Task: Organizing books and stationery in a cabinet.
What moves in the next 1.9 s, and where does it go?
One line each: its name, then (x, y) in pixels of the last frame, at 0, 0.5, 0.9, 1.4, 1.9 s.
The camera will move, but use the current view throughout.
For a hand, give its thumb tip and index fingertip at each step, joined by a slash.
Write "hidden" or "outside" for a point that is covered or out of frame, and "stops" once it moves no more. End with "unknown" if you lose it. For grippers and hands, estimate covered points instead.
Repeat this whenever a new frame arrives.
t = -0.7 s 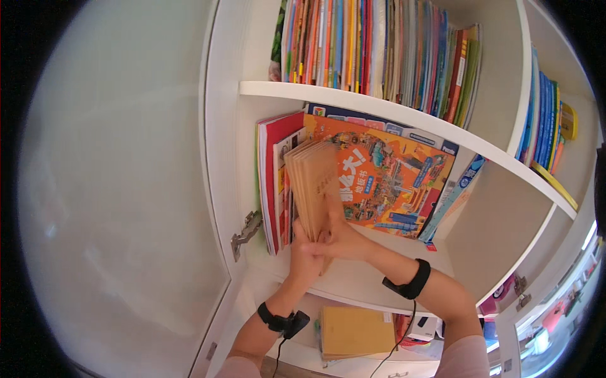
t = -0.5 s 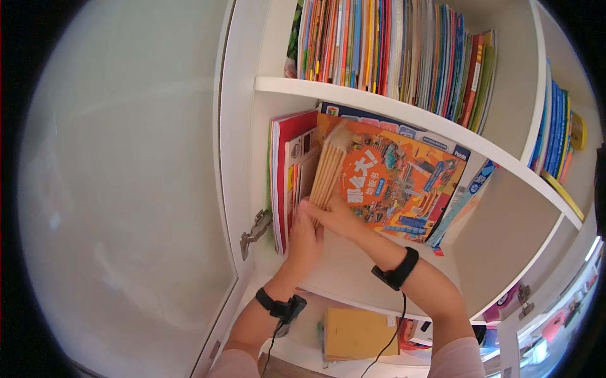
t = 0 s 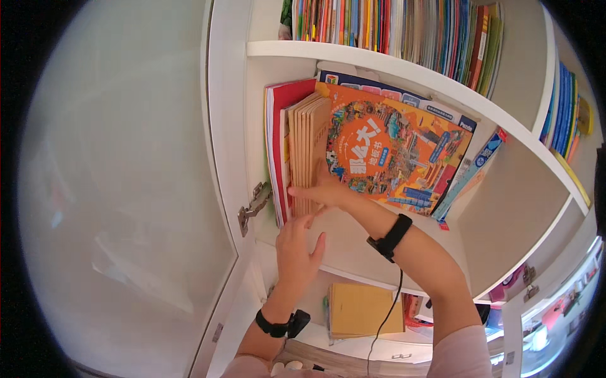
stack of brown kraft notebooks: (309, 151) (313, 159) (295, 154) stops
stack of yellow notebooks: (365, 310) (365, 310) (365, 310) (365, 310) (365, 298)
left hand: (322, 235)/(310, 219) (306, 256)/(294, 242) (362, 337)/(372, 316) (364, 330)/(371, 311) (361, 307)/(366, 296)
right hand: (291, 191)/(322, 150) (304, 197)/(328, 157) (423, 346)/(412, 330) (408, 315)/(403, 317) (390, 319)/(391, 312)

